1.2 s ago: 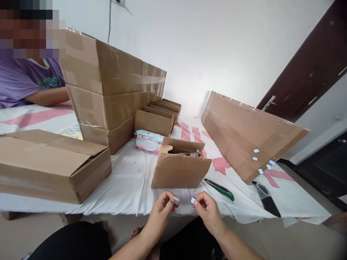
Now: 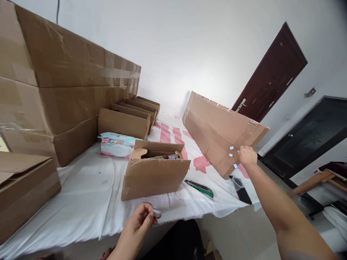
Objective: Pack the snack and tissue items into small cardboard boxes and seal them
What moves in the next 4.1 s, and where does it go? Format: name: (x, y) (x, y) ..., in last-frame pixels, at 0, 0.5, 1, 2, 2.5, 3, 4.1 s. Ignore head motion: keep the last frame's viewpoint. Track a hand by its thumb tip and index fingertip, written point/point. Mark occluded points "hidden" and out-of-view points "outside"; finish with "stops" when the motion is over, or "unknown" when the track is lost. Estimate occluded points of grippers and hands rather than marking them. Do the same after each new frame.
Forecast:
small blue-edged white label: hidden (218, 177) (217, 174) (186, 192) hidden hidden (167, 216)
small blue-edged white label: (157, 213) (156, 216) (156, 216) (155, 218) (165, 217) hidden (236, 155)
left hand: (155, 209)/(153, 216) (155, 211)/(153, 218) (155, 210)/(153, 217) (149, 221)/(158, 219) (152, 225)/(160, 222) (155, 222)/(162, 215) (162, 222)/(159, 222)
right hand: (240, 151)/(241, 151) (236, 155)/(235, 155) (215, 178)/(216, 176) (187, 194)/(185, 193) (169, 208)/(173, 208) (236, 152)/(235, 153) (167, 217)/(168, 210)

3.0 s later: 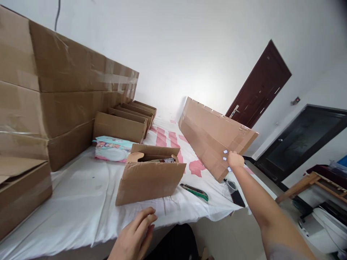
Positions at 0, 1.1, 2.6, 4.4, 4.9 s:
small blue-edged white label: hidden (163, 219) (158, 229) hidden hidden
left hand: (151, 226)/(158, 219) (158, 225)/(155, 226) (156, 228)/(152, 230) unknown
right hand: (230, 156)/(229, 156) (163, 221)/(164, 214) (165, 224)/(162, 229) (215, 148)/(218, 146) (221, 149)/(223, 149)

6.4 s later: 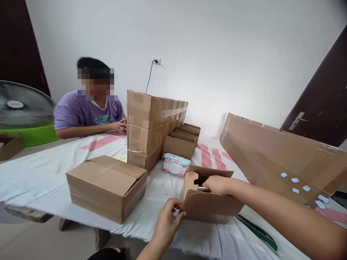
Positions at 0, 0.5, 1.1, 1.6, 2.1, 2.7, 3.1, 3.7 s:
small open cardboard box: (210, 196) (202, 200) (202, 200) (202, 200) (191, 188) (173, 173) (171, 167) (171, 167)
white and brown snack packet: (203, 188) (214, 163) (197, 146) (202, 143) (235, 180) (180, 201) (166, 195) (169, 191)
left hand: (182, 211)/(181, 210) (180, 213)/(171, 199) (210, 151)/(203, 142) (218, 148)/(209, 142) (193, 197)/(198, 187) (174, 173)/(180, 165) (180, 216)/(185, 201) (172, 199)/(170, 184)
right hand: (210, 196)/(209, 199) (228, 168)/(222, 161) (225, 145)/(227, 135) (222, 147)/(221, 143) (263, 189)/(259, 182) (203, 209)/(203, 198) (183, 205)/(186, 194) (185, 207)/(189, 192)

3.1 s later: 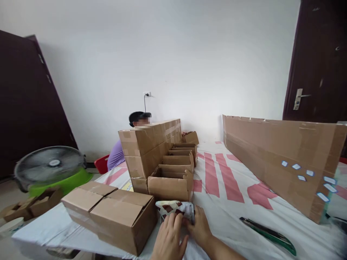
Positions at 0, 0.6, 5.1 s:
white and brown snack packet: (176, 213) (180, 205) (174, 172)
left hand: (181, 231)/(183, 214) (176, 216)/(172, 200) unknown
right hand: (186, 219)/(188, 208) (190, 221)/(193, 205) (169, 178)/(168, 177)

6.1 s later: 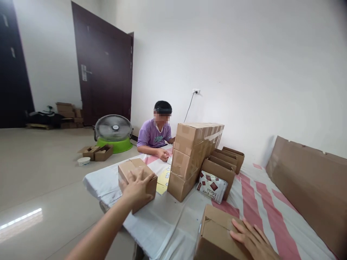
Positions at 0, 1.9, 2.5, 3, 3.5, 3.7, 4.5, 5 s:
taped cardboard box with shiny tape patch: (137, 183) (161, 209) stops
green and black utility knife: hidden hidden (239, 229) (250, 235) (260, 244) (279, 253) outside outside
left hand: (151, 193)/(155, 175) (219, 240)/(221, 220) (216, 236)/(216, 213) (216, 236)/(217, 215) (218, 240)/(220, 221) stops

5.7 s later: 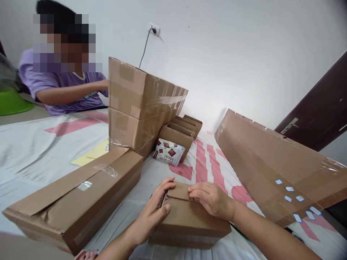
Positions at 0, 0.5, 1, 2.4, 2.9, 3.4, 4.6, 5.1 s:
scrap of clear tape: hidden hidden (205, 203) (208, 196) outside outside hidden hidden
left hand: (170, 203)/(176, 188) (169, 204)/(176, 188) (170, 202)/(172, 187) (176, 200)/(178, 197) (174, 198)/(175, 194) (173, 202)/(174, 195) unknown
right hand: (197, 197)/(190, 199) (202, 196)/(196, 201) (209, 208)/(206, 199) (213, 195)/(215, 196) outside outside unknown

